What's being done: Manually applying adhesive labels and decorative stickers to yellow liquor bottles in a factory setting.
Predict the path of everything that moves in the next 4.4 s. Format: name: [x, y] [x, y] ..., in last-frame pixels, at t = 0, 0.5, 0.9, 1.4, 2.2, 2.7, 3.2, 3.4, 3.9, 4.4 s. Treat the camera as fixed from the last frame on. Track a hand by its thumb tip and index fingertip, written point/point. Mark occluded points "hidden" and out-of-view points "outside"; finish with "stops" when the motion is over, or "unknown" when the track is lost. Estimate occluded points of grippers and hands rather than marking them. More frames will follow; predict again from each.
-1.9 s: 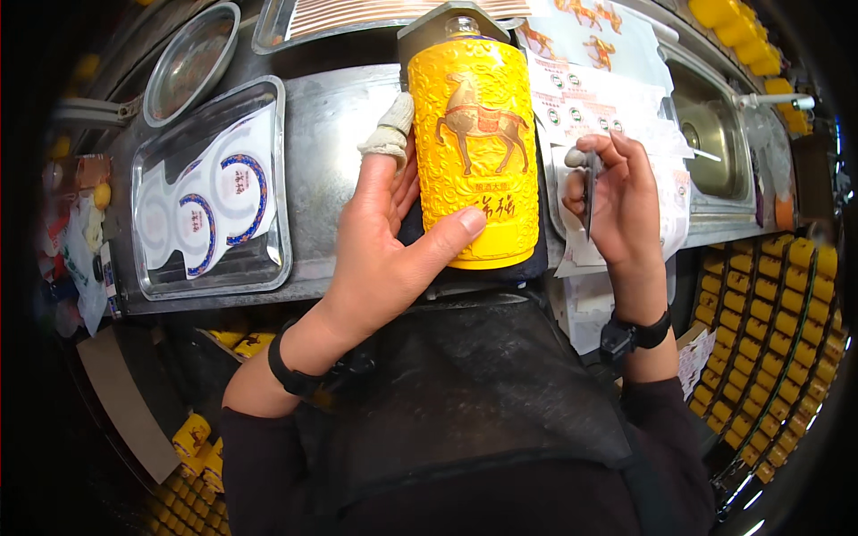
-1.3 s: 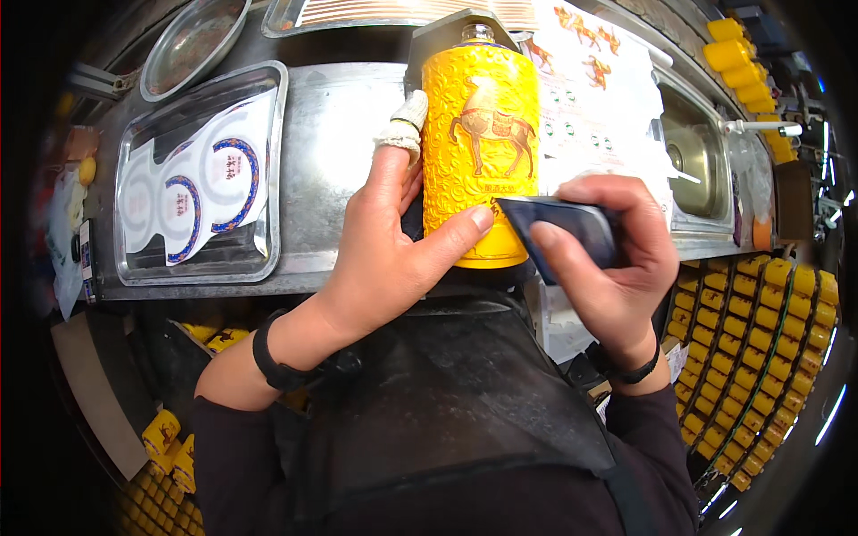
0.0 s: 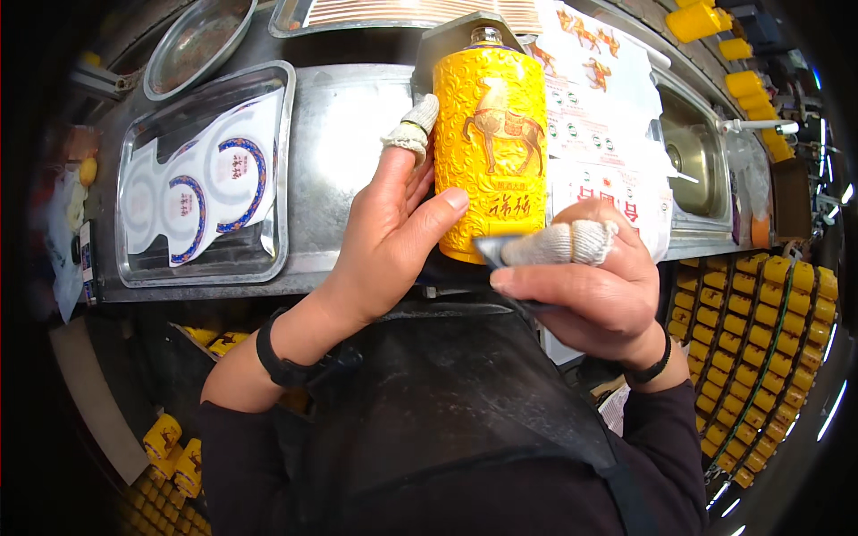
dark blue scraper card: [507, 261] [576, 241] [561, 227] [585, 231] [582, 221] [604, 167] [551, 91] [559, 98] [597, 51] [658, 275]
thin gold decal strip: hidden hidden hidden hidden hidden hidden [431, 8] [432, 4] outside [568, 154]
left hand: [462, 194]/[441, 110] [491, 222]/[496, 178] [448, 225]/[463, 173] [497, 211]/[503, 169] [506, 249]/[494, 116] [457, 256]/[407, 94] [353, 72]/[325, 22] [351, 52]/[329, 10] outside [422, 130]/[433, 51]
right hand: [525, 278]/[518, 265] [572, 228]/[590, 201] [562, 209]/[578, 181] [585, 210]/[597, 188] [584, 202]/[600, 181] [609, 104]/[594, 112] [534, 36]/[536, 55] [538, 41]/[534, 56] outside [667, 203]/[655, 217]

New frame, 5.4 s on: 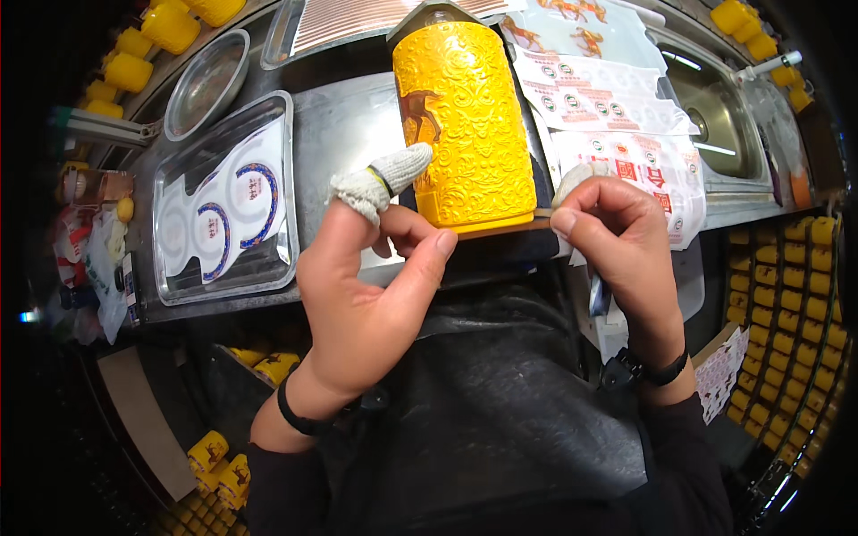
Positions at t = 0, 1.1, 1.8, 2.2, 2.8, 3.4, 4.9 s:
dark blue scraper card: [598, 292] [599, 283] [589, 277] [590, 272] [594, 270] [592, 271] [583, 273]
thin gold decal strip: [496, 228] [498, 224] [510, 224] [500, 222] [550, 223] [541, 219] [502, 227]
left hand: [442, 242]/[411, 164] [435, 246]/[393, 161] [470, 266]/[474, 243] [466, 226]/[450, 220] [499, 234]/[501, 231] [500, 231]/[496, 230] [479, 231]/[463, 220]
right hand: [555, 221]/[561, 228] [564, 208]/[568, 216] [554, 206]/[561, 215] [547, 206]/[557, 219] [553, 204]/[557, 214] [550, 203]/[561, 215] [540, 206]/[550, 217]

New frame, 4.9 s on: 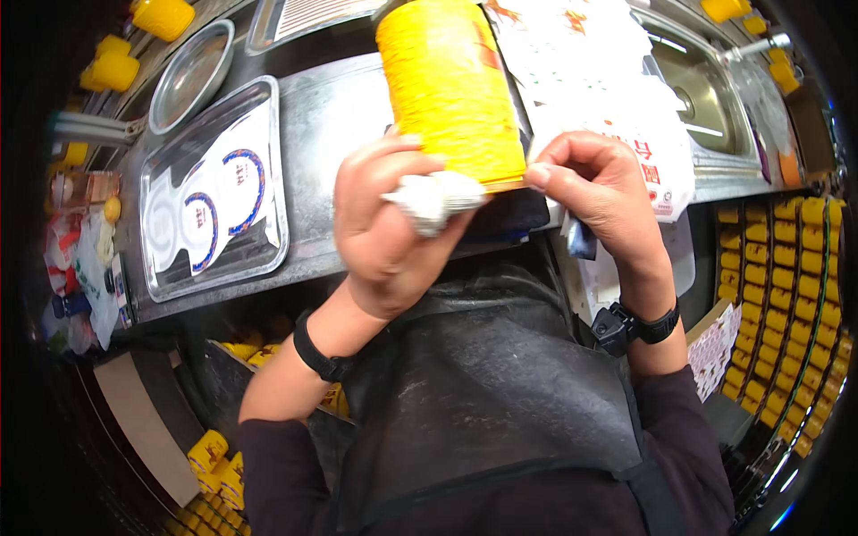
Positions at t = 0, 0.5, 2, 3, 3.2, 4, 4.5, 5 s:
dark blue scraper card: [579, 237] [570, 243] [535, 252] [522, 241] [527, 245] stops
thin gold decal strip: [499, 185] [485, 185] [475, 188] [498, 185] [473, 190] [473, 188] [479, 189] [491, 184]
left hand: [472, 198]/[457, 183] [436, 205]/[435, 189] [435, 210]/[436, 193] [434, 212]/[442, 195] [433, 207]/[434, 191] [430, 207]/[429, 188] [432, 206]/[434, 187] [444, 205]/[457, 184]
right hand: [533, 171]/[543, 183] [527, 176]/[539, 180] [499, 183]/[525, 157] [484, 186]/[523, 150] [495, 188]/[525, 153] [492, 185]/[523, 152] [500, 186]/[525, 155] [508, 180]/[525, 152]

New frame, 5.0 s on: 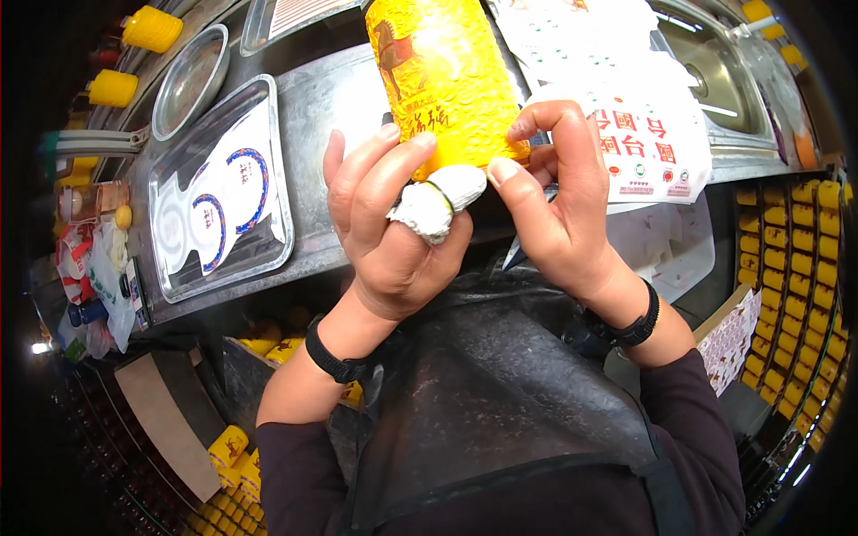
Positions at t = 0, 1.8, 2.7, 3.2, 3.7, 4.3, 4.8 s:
dark blue scraper card: [524, 239] [529, 279] [539, 262] [582, 234] [607, 147] [601, 165] [692, 188]
thin gold decal strip: [485, 169] [467, 180] [460, 179] [457, 172] [479, 194] [473, 181] [473, 181]
left hand: [440, 194]/[446, 171] [472, 177]/[406, 91] [453, 177]/[375, 113] [445, 199]/[362, 110] [437, 221]/[386, 111] [405, 215]/[349, 121] [328, 177]/[309, 134]
right hand: [503, 164]/[520, 133] [538, 199]/[530, 191] [538, 187]/[529, 184] [573, 141]/[567, 127] [559, 144]/[556, 143] [567, 156]/[564, 142] [679, 133]/[680, 128]

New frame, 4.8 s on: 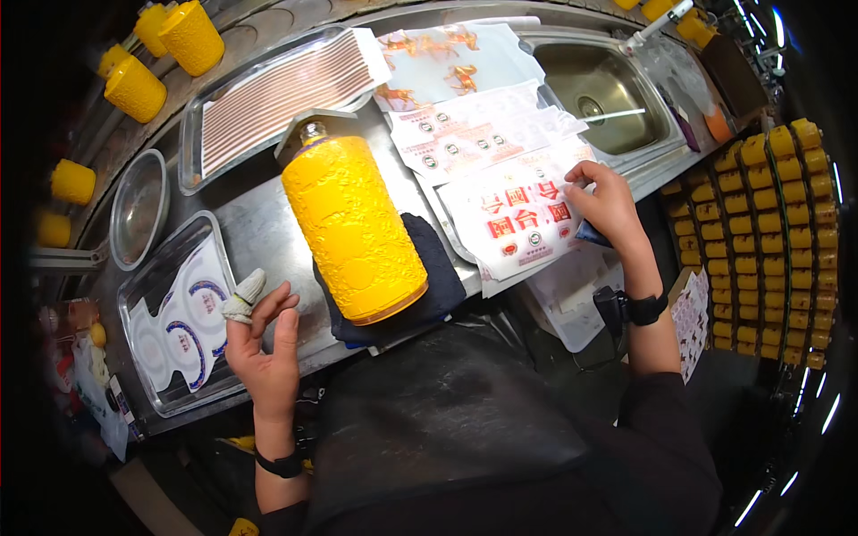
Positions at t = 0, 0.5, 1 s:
dark blue scraper card: [591, 232] [583, 242] [578, 251]
left hand: [286, 313]/[261, 278] [291, 309]/[274, 276] [298, 313]/[281, 282]
right hand: [571, 188]/[573, 181] [559, 206]/[557, 190] [565, 207]/[570, 204]

